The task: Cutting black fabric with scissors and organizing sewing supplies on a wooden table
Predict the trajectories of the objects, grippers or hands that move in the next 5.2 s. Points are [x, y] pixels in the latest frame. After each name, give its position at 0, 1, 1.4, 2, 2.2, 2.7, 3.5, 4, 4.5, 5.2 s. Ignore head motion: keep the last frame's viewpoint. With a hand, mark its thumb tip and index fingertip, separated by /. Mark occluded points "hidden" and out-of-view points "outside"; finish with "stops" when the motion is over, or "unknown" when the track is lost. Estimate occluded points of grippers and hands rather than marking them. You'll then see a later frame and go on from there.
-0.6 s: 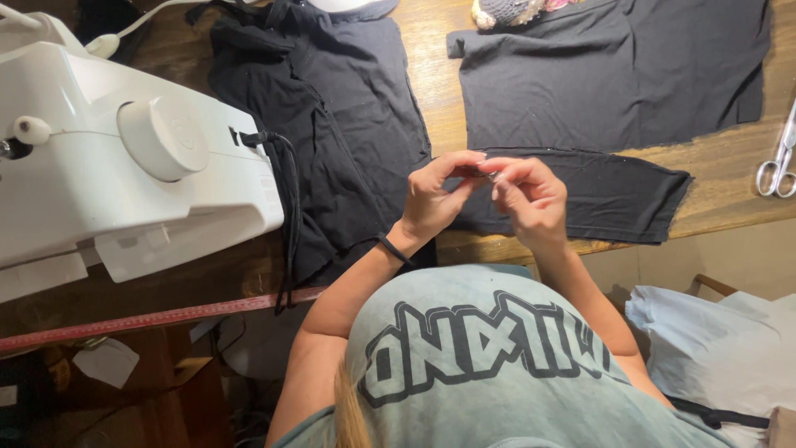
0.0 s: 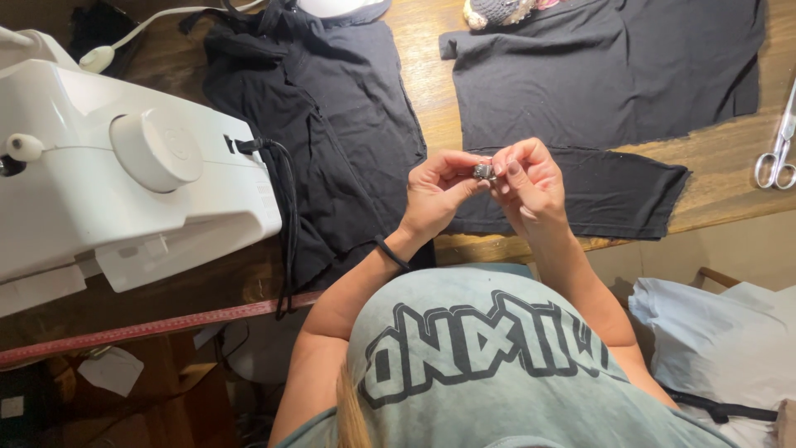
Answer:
small metal bobbin case: [483, 172] [484, 175] [483, 181] [217, 290] [95, 313] hidden hidden hidden hidden hidden
left hand: [490, 180]/[481, 159] [490, 182]/[486, 164] [483, 185]/[484, 172] [229, 287]/[203, 290] [106, 308]/[89, 310] [52, 251]/[49, 238] [55, 242]/[48, 250] [63, 233]/[33, 230] [42, 248]/outside [119, 272]/[78, 250]
right hand: [509, 157]/[510, 160] [517, 177]/[518, 178] [498, 196]/[502, 201] [422, 285]/[422, 286] [393, 254]/[394, 255] [318, 264]/[322, 265] [290, 257]/[295, 259] [277, 257]/[281, 258] [272, 270]/[276, 269] [274, 276]/[276, 277]

